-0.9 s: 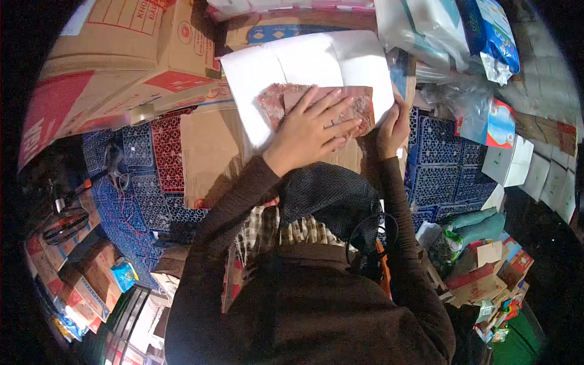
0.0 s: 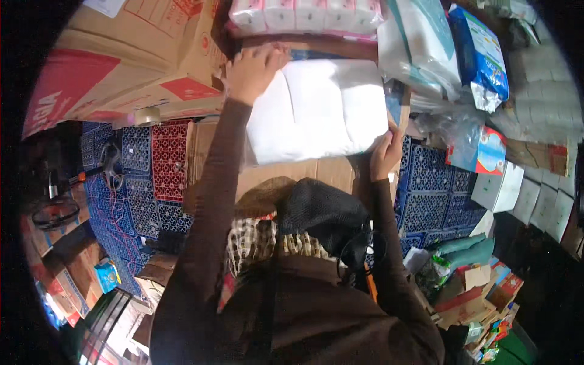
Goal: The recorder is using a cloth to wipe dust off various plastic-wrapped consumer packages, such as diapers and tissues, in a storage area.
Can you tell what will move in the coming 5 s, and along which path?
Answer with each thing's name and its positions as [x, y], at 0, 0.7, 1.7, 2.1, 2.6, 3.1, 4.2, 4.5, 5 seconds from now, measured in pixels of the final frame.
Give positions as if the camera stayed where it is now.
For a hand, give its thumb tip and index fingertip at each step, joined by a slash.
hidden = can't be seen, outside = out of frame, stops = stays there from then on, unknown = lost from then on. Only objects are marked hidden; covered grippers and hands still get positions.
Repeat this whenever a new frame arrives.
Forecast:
pinkish-brown patterned cloth: [255, 62] [258, 101] [267, 116] [263, 115] [233, 123] [198, 125] [277, 181] [277, 92] [278, 103]
white soft pack with teal label: [317, 111] [325, 122] [438, 17] [443, 48] stops
pink-and-white tissue multipack: [304, 16] [304, 16] [304, 16] outside [283, 9] [298, 118] [295, 115] [299, 106] [296, 107]
left hand: [276, 63]/[271, 55] [250, 118]/[243, 104] [244, 114]/[261, 105] [237, 118]/[260, 107] [198, 117]/[203, 96] [191, 128]/[198, 102] [285, 196]/[275, 167] [286, 110]/[271, 79] [287, 118]/[280, 86]
right hand: [388, 133]/[387, 123] [381, 134]/[373, 128] [453, 74]/[480, 39] [300, 20]/outside [310, 48]/[289, 38] [325, 178]/[311, 161] [354, 126]/[368, 101] [353, 117]/[367, 94] [352, 116]/[366, 95]

